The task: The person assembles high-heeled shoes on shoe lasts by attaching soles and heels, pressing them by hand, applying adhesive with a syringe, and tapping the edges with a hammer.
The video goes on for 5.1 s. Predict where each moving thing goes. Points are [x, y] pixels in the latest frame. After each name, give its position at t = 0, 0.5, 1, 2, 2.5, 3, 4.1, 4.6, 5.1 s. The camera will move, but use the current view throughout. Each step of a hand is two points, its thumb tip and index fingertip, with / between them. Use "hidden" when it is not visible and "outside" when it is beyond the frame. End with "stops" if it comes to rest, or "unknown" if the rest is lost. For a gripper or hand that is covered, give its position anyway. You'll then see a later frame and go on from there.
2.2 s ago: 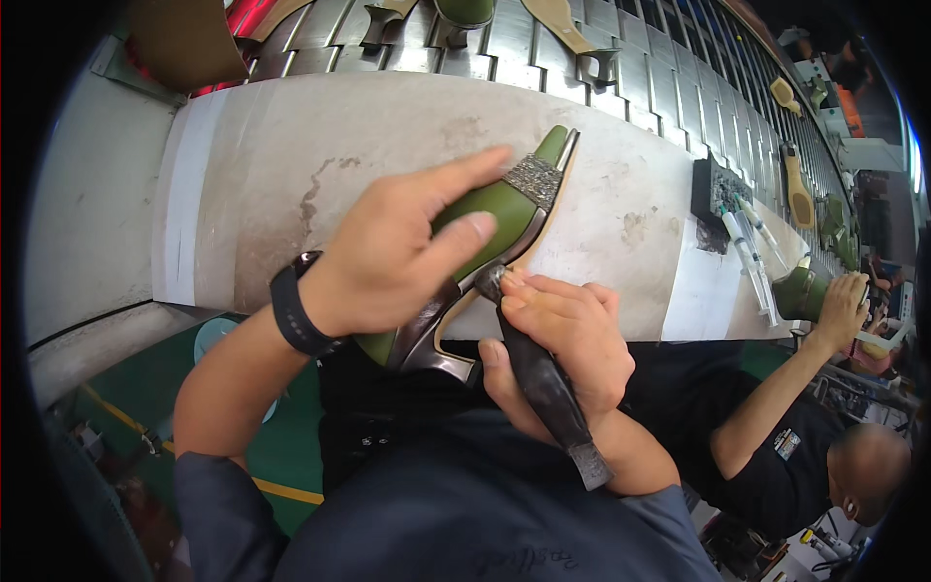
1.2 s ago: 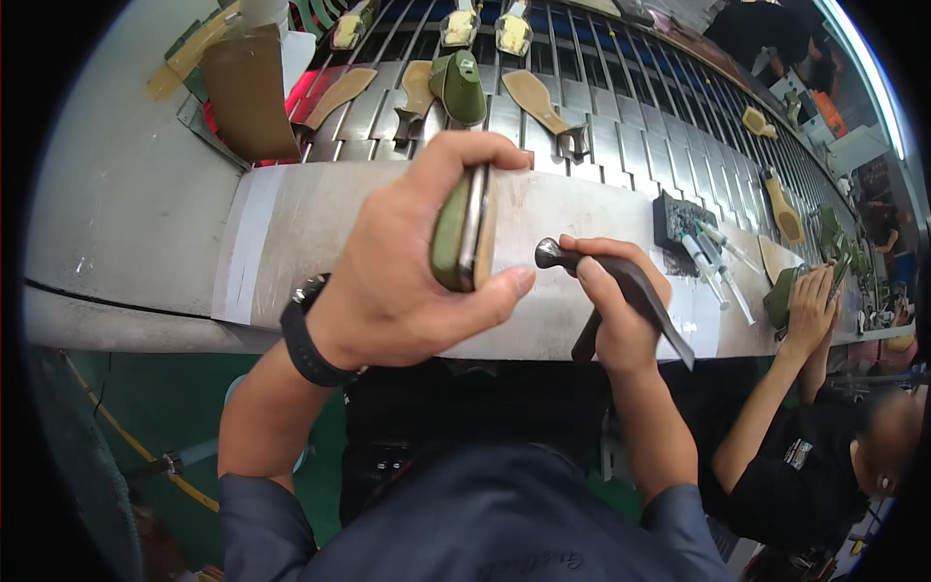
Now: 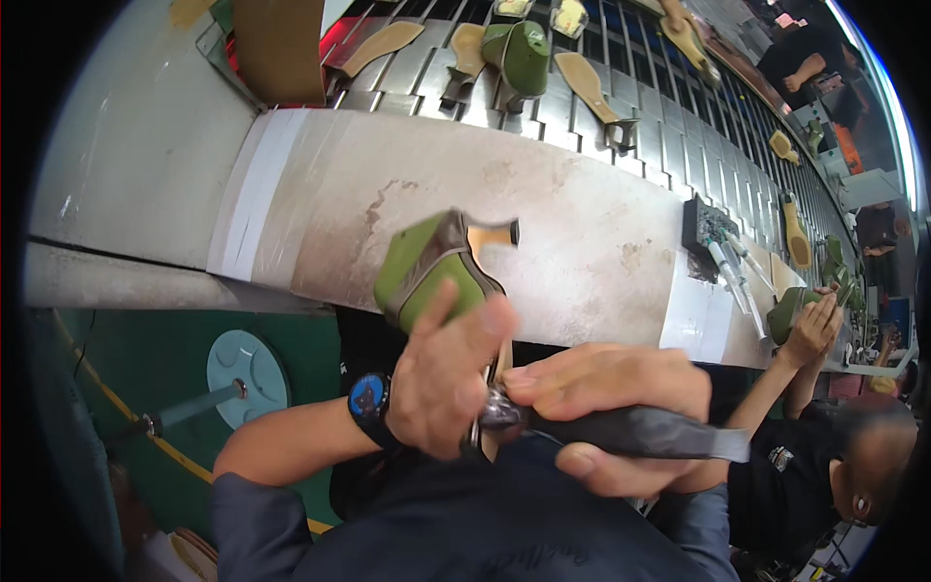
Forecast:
green-lasted high-heeled shoe with silver straps: [448, 291] [424, 257] [422, 252] [417, 249] [420, 249] [429, 256] [422, 250] [411, 249] [349, 224]
cobbler's hammer: [611, 431] [550, 400] [562, 315] [543, 447] [569, 337] [564, 210] [522, 160] [527, 187] [573, 239]
left hand: [513, 389]/[499, 344] [487, 328]/[446, 282] [485, 328]/[442, 288] [479, 331]/[438, 277] [450, 324]/[448, 297] [466, 331]/[457, 306] [462, 328]/[453, 302] [465, 331]/[437, 293] [295, 317]/[305, 266]
right hand: [554, 447]/[548, 394] [511, 396]/[512, 360] [544, 310]/[527, 282] [478, 432]/[473, 402] [513, 330]/[510, 290] [494, 221]/[482, 214] [442, 165]/[448, 172] [453, 177]/[452, 186] [518, 322]/[511, 270]

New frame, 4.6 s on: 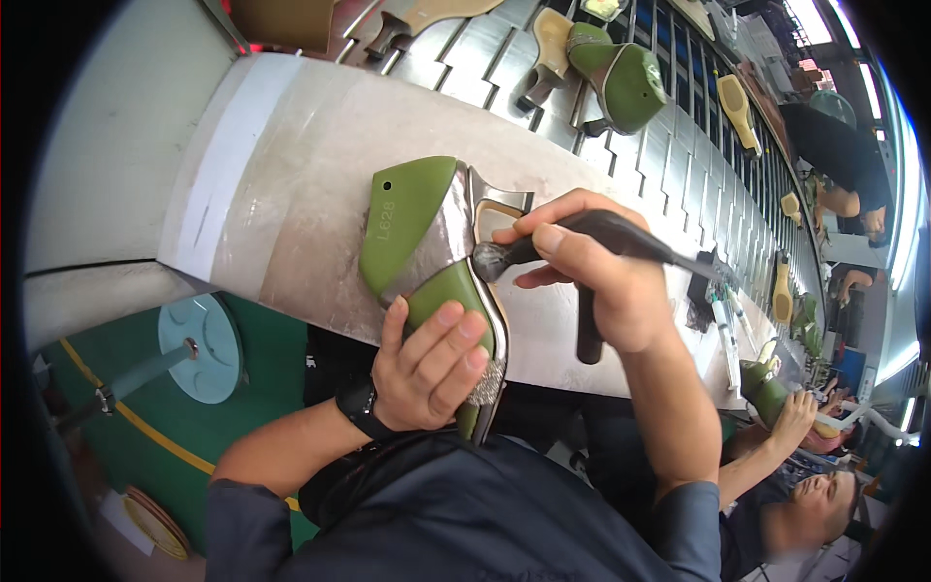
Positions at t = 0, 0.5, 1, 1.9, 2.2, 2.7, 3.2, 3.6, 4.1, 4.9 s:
green-lasted high-heeled shoe with silver straps: [436, 276] [364, 240] [634, 279] [709, 161] stops
cobbler's hammer: [599, 240] [606, 281] stops
tan sole with silver heel: [548, 55] [548, 55] [548, 55] [557, 49] [579, 43] [537, 155] [520, 137] [507, 124] [542, 186] [531, 187]
green last with silver-strapped shoe upper: hidden outside outside outside outside outside outside outside [331, 202] [313, 199]
left hand: [488, 376]/[477, 348] [295, 375]/[295, 286] [366, 284]/[357, 222] [400, 289]/[393, 240] [412, 293]/[404, 240] [572, 38]/outside outside outside [252, 296]/[222, 223] [282, 282]/[226, 238]
right hand: [539, 225]/[522, 224] [563, 390]/[562, 330] [672, 325]/[641, 281] [544, 79]/[571, 68] [609, 51]/[594, 59] [579, 162]/[565, 126] [545, 145]/[526, 116] [555, 124]/[529, 99] [513, 267]/[521, 242] [495, 230]/[511, 289]

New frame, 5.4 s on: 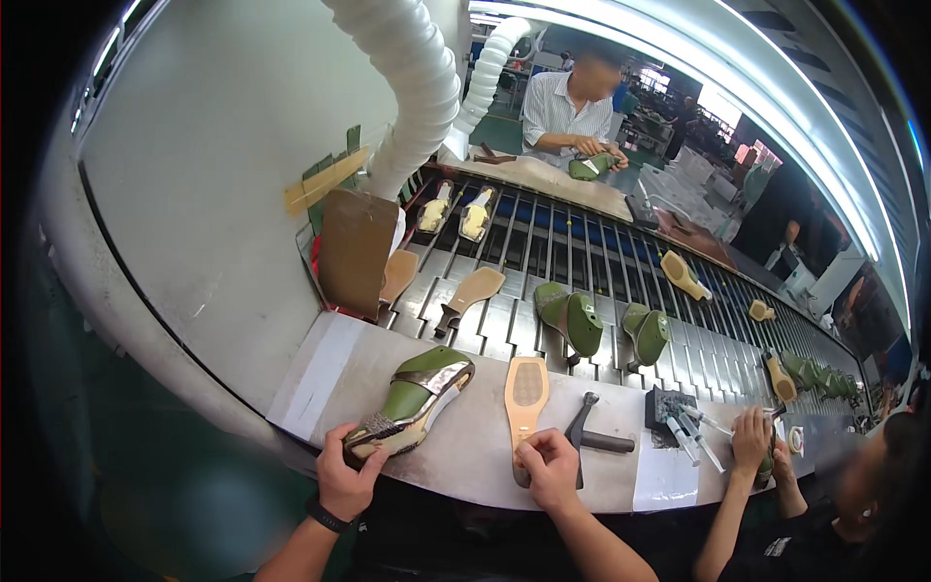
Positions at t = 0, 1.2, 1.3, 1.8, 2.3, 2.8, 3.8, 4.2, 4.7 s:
tan sole with silver heel: [525, 404] [514, 496] [513, 493] [503, 485] [494, 491] [509, 475] [529, 415] [478, 472] [414, 503]
green last with silver-strapped shoe upper: [415, 402] [503, 426] [508, 431] [494, 440] [481, 448] [487, 443] [492, 434] [449, 439] [403, 460]
left hand: [380, 449]/[355, 424] [481, 415]/[522, 390] [477, 420]/[527, 398] unknown
right hand: [516, 445]/[525, 450] [510, 514]/[482, 499] [505, 508]/[479, 494] [489, 508]/[463, 502] [489, 510]/[465, 499] [503, 499]/[474, 490] [534, 412]/[505, 420] [496, 485]/[494, 493] [426, 517]/[455, 528]

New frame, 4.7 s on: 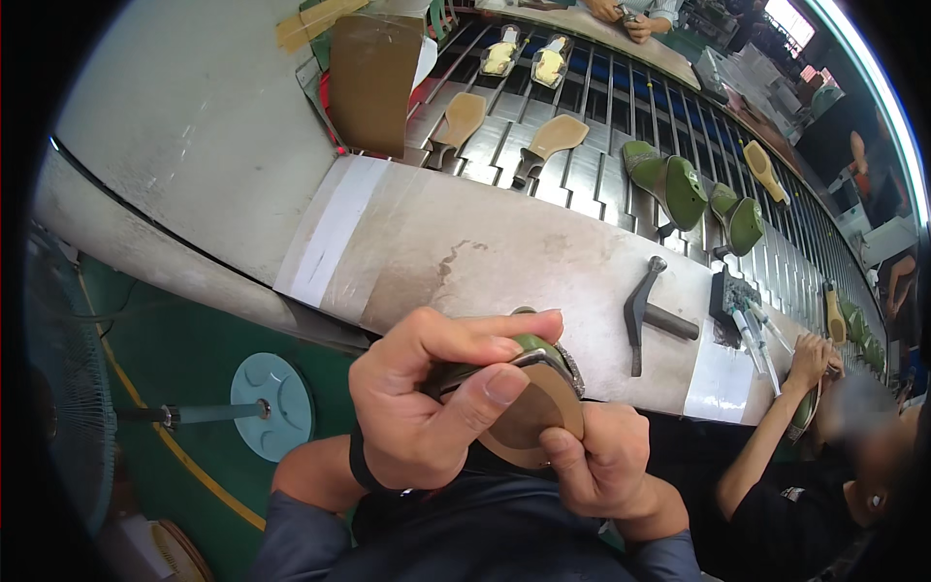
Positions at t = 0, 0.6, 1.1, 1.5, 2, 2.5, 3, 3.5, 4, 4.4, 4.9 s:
tan sole with silver heel: [527, 419] [466, 401] [527, 344] [520, 337] [530, 339] [526, 344] [518, 363] [495, 356] [486, 347] [491, 356] [514, 352]
green last with silver-strapped shoe upper: [516, 361] [518, 349] [532, 283] [530, 277] [535, 273] [503, 298] [498, 324] [491, 322] [486, 313] [470, 339] [482, 342]
left hand: [503, 378]/[499, 345] [444, 332]/[458, 308] [477, 348]/[477, 295] [476, 338]/[483, 301] [483, 330]/[492, 305] [577, 258]/[575, 210] [535, 332]/[541, 289] [466, 276]/[527, 310] [463, 275]/[517, 307] [532, 210]/[538, 254] [566, 205]/[557, 245]
right hand: [528, 429]/[559, 440] [491, 419]/[518, 416] [532, 353]/[535, 336] [519, 345]/[531, 336] [512, 342]/[529, 336] [626, 322]/[626, 303] [543, 368]/[490, 399] [512, 390]/[466, 379] [503, 374]/[451, 367] [537, 290]/[493, 314] [541, 275]/[567, 312]

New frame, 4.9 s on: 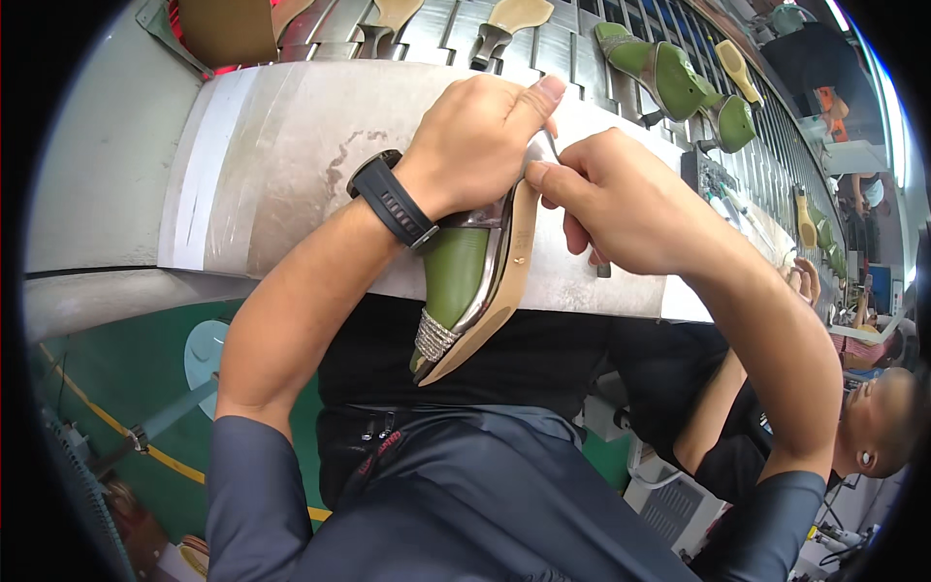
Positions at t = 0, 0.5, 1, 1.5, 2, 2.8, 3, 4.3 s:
tan sole with silver heel: [509, 269] [510, 267] [505, 263] [495, 273] [491, 249] [428, 266] [427, 256] [475, 365]
green last with silver-strapped shoe upper: [463, 262] [461, 258] [455, 257] [448, 260] [440, 258] [419, 211] [424, 205] [427, 383]
left hand: [563, 81]/[540, 130] [562, 112]/[539, 126] [558, 109]/[532, 130] [549, 109]/[521, 125] [538, 109]/[515, 117] [420, 291]/[400, 204] [421, 288]/[398, 199] [418, 438]/[440, 339]
right hand: [539, 169]/[566, 212] [523, 191]/[539, 179] [495, 179]/[508, 171] [488, 192]/[510, 151] [464, 245]/[508, 171] [440, 268]/[436, 167] [437, 261]/[437, 158] [465, 435]/[428, 384]

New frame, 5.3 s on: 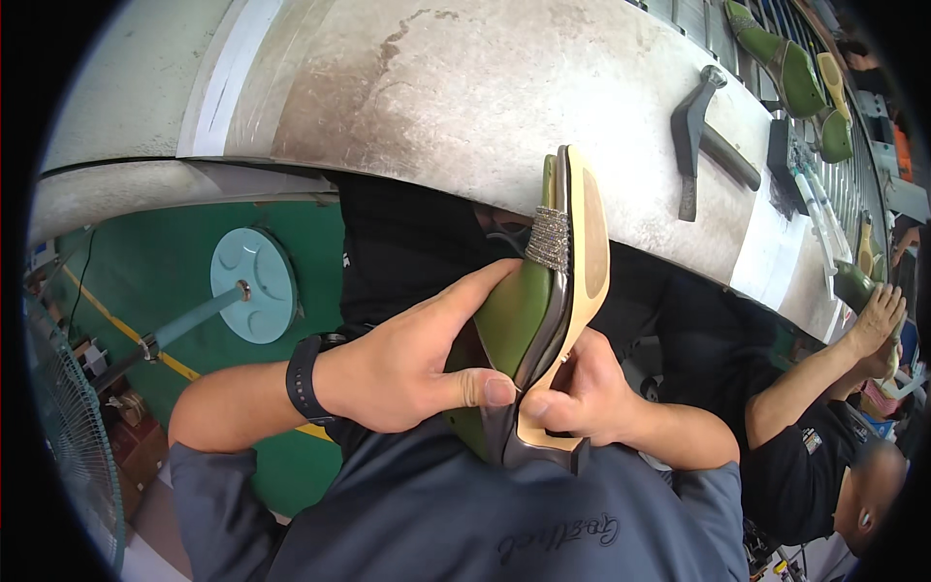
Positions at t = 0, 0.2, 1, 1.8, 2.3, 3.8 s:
cobbler's hammer: [697, 134] [697, 134] [697, 134] [697, 134] [693, 133] [716, 111]
tan sole with silver heel: [577, 298] [589, 322] [532, 149] [542, 131] [584, 107] [590, 59]
green last with silver-strapped shoe upper: [516, 320] [524, 329] [524, 100] [538, 95] [548, 76] [554, 54]
left hand: [522, 394]/[524, 269] [519, 401]/[518, 262] [490, 169]/[530, 37] [508, 143]/[522, 43] [549, 113]/[559, 9] [546, 115]/outside
right hand: [521, 398]/[504, 337] [512, 418]/[497, 343] [551, 149]/[569, 38] [557, 126]/[575, 39] [708, 155]/[700, 101] [640, 96]/[638, 54]

